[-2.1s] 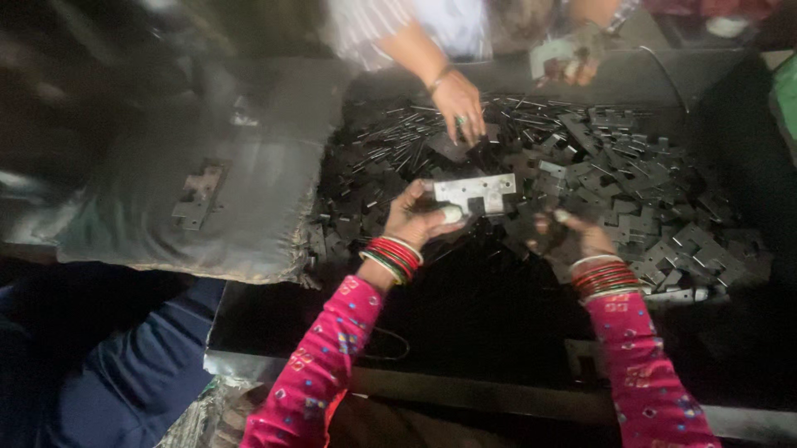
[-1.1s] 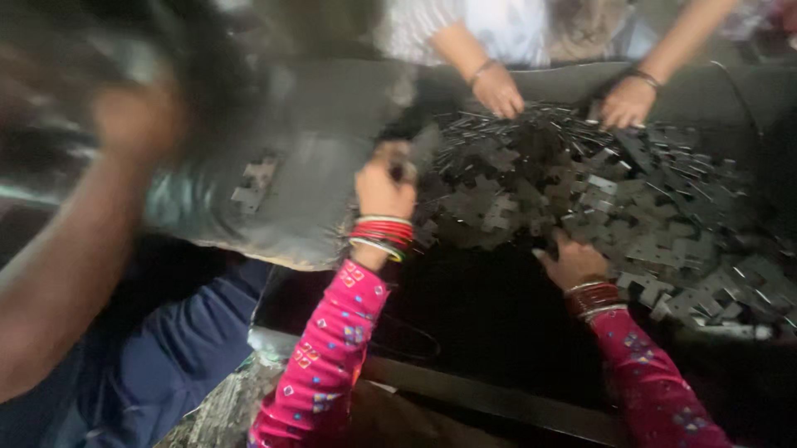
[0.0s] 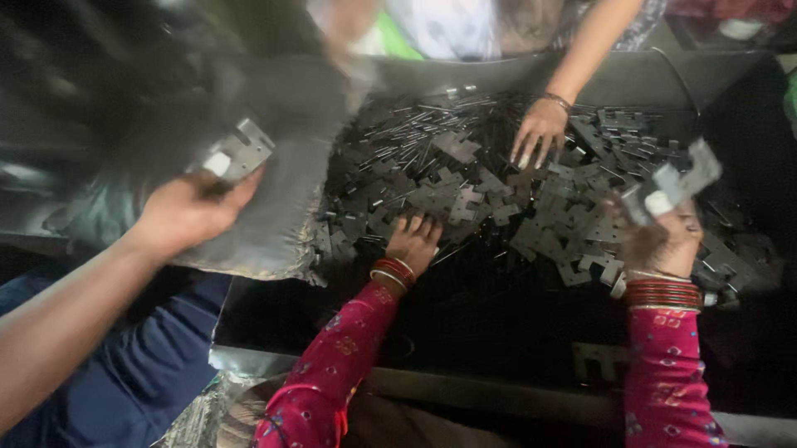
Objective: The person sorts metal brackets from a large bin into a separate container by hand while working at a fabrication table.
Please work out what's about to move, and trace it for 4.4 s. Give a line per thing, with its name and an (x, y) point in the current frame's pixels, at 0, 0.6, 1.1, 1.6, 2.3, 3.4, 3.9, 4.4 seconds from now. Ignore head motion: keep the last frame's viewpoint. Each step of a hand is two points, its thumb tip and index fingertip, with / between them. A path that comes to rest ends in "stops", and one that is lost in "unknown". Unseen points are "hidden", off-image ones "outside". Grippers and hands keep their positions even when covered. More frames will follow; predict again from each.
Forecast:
notched metal hinge plate: (673, 183) (502, 251) (532, 241) (313, 141) (249, 187) (249, 187) hidden hidden
notched metal hinge plate: hidden (445, 216) (484, 217) (305, 141) (237, 186) (237, 186) hidden hidden
notched metal hinge plate: hidden hidden hidden hidden (599, 213) (576, 224) (462, 233) (238, 177)
notched metal hinge plate: hidden hidden hidden hidden hidden (430, 207) (452, 231) (225, 179)
left hand: (433, 242)/(436, 221) (430, 219)/(430, 208) (489, 240)/(480, 226) (305, 168)/(298, 156) (451, 246)/(449, 244) (420, 219)/(426, 194) (445, 244)/(442, 225) (250, 181)/(242, 172)
right hand: (658, 200)/(668, 184) (500, 259)/(500, 247) (532, 211)/(509, 218) (528, 250)/(539, 236) (634, 200)/(606, 192) (583, 198)/(570, 196) (497, 248)/(504, 232) (512, 261)/(526, 237)

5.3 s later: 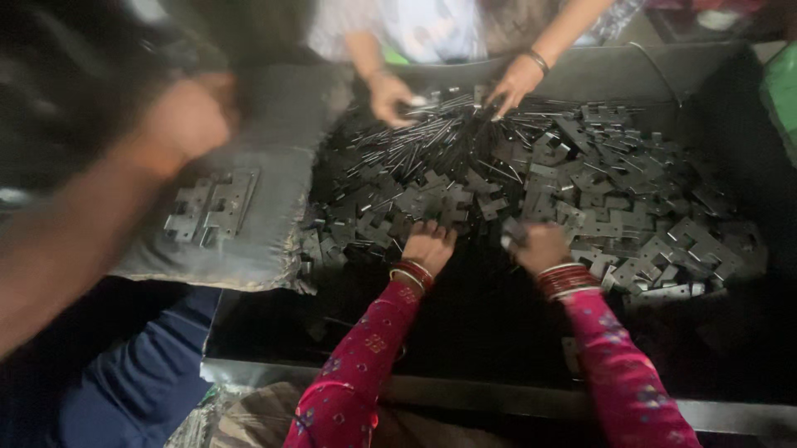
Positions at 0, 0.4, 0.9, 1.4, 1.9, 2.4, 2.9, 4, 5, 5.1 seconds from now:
notched metal hinge plate: (512, 233) (501, 236) (495, 238) (452, 208) hidden hidden hidden hidden hidden hidden
notched metal hinge plate: hidden (440, 227) (461, 240) (441, 205) hidden hidden hidden hidden hidden hidden
notched metal hinge plate: hidden hidden hidden hidden (545, 241) (601, 215) (482, 264) (453, 231) (241, 213) hidden
notched metal hinge plate: hidden hidden hidden hidden hidden hidden (440, 205) (441, 228) (228, 212) hidden
notched metal hinge plate: hidden hidden hidden hidden hidden hidden hidden hidden (588, 215) (574, 224)
left hand: (446, 242)/(447, 236) (423, 231)/(424, 223) (468, 252)/(465, 237) (426, 210)/(423, 190) (285, 191)/(260, 170) (442, 247)/(435, 247) (437, 205)/(433, 198) (439, 238)/(431, 222) (385, 242)/(387, 227) (386, 240)/(388, 226)
right hand: (512, 244)/(511, 232) (509, 243)/(500, 226) (492, 232)/(480, 234) (549, 250)/(557, 237) (533, 255)/(552, 235) (626, 182)/(597, 180) (488, 286)/(484, 259) (509, 247)/(534, 241) (608, 206)/(579, 196) (556, 204)/(552, 202)

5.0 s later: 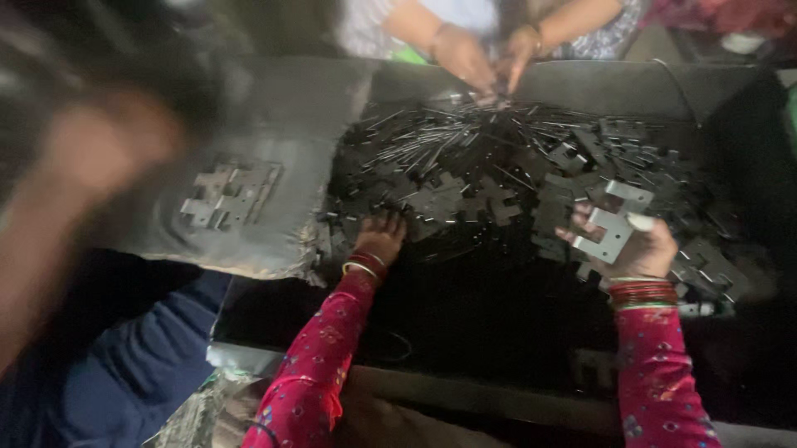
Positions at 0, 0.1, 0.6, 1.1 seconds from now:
notched metal hinge plate: (613, 221) (596, 230) (493, 262) (503, 249)
notched metal hinge plate: hidden hidden (415, 222) (431, 229)
left hand: (398, 234)/(402, 220) (399, 232)/(402, 218) (422, 227)/(410, 202) (427, 208)/(436, 203)
right hand: (636, 213)/(605, 201) (579, 208)/(574, 206) (508, 269)/(501, 254) (515, 269)/(504, 250)

